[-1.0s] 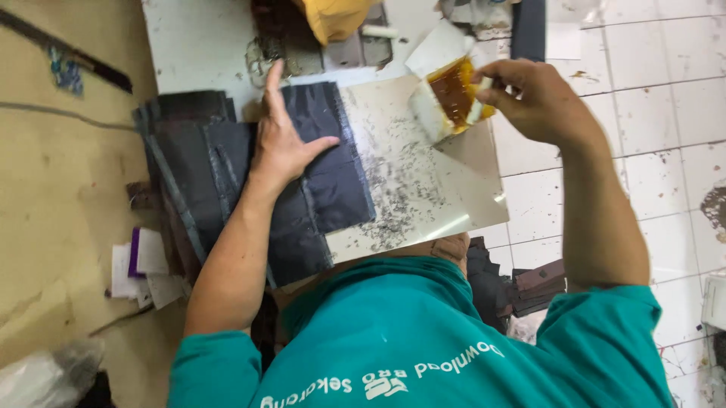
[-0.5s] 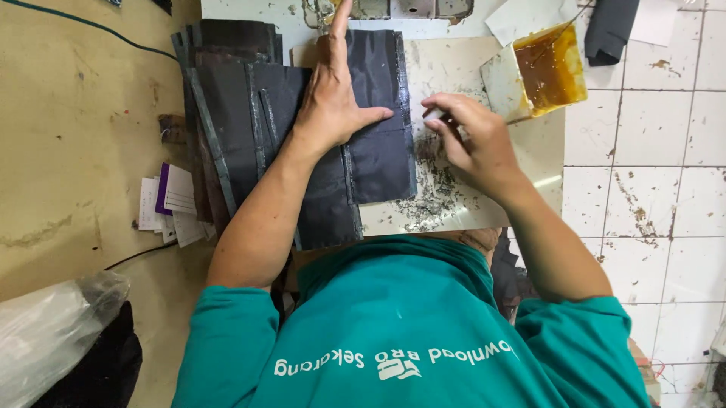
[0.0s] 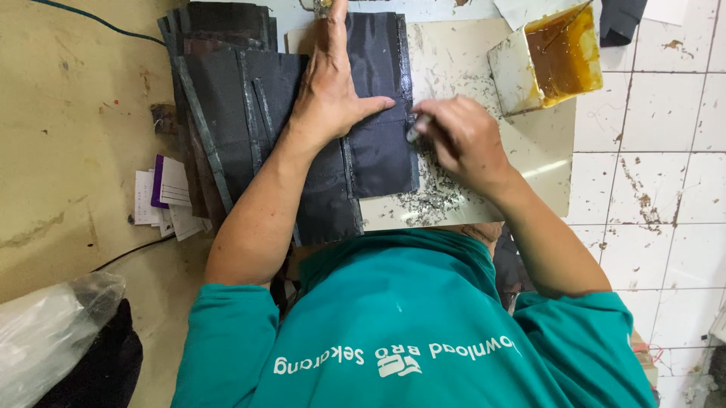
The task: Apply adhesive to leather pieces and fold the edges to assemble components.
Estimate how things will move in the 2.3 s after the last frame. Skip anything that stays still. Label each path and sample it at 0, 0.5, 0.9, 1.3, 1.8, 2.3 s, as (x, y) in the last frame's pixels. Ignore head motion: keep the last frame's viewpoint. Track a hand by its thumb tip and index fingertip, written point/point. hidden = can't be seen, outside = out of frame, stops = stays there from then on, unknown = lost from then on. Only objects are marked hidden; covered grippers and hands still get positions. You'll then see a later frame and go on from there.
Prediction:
small white glue applicator: (416, 129) (424, 110) (418, 153) (419, 179) (422, 183) (417, 151)
right hand: (422, 120)/(416, 109) (427, 108)/(420, 101) (424, 150)/(418, 145) (427, 183)/(419, 169) (431, 181)/(424, 172) (426, 147)/(418, 144)

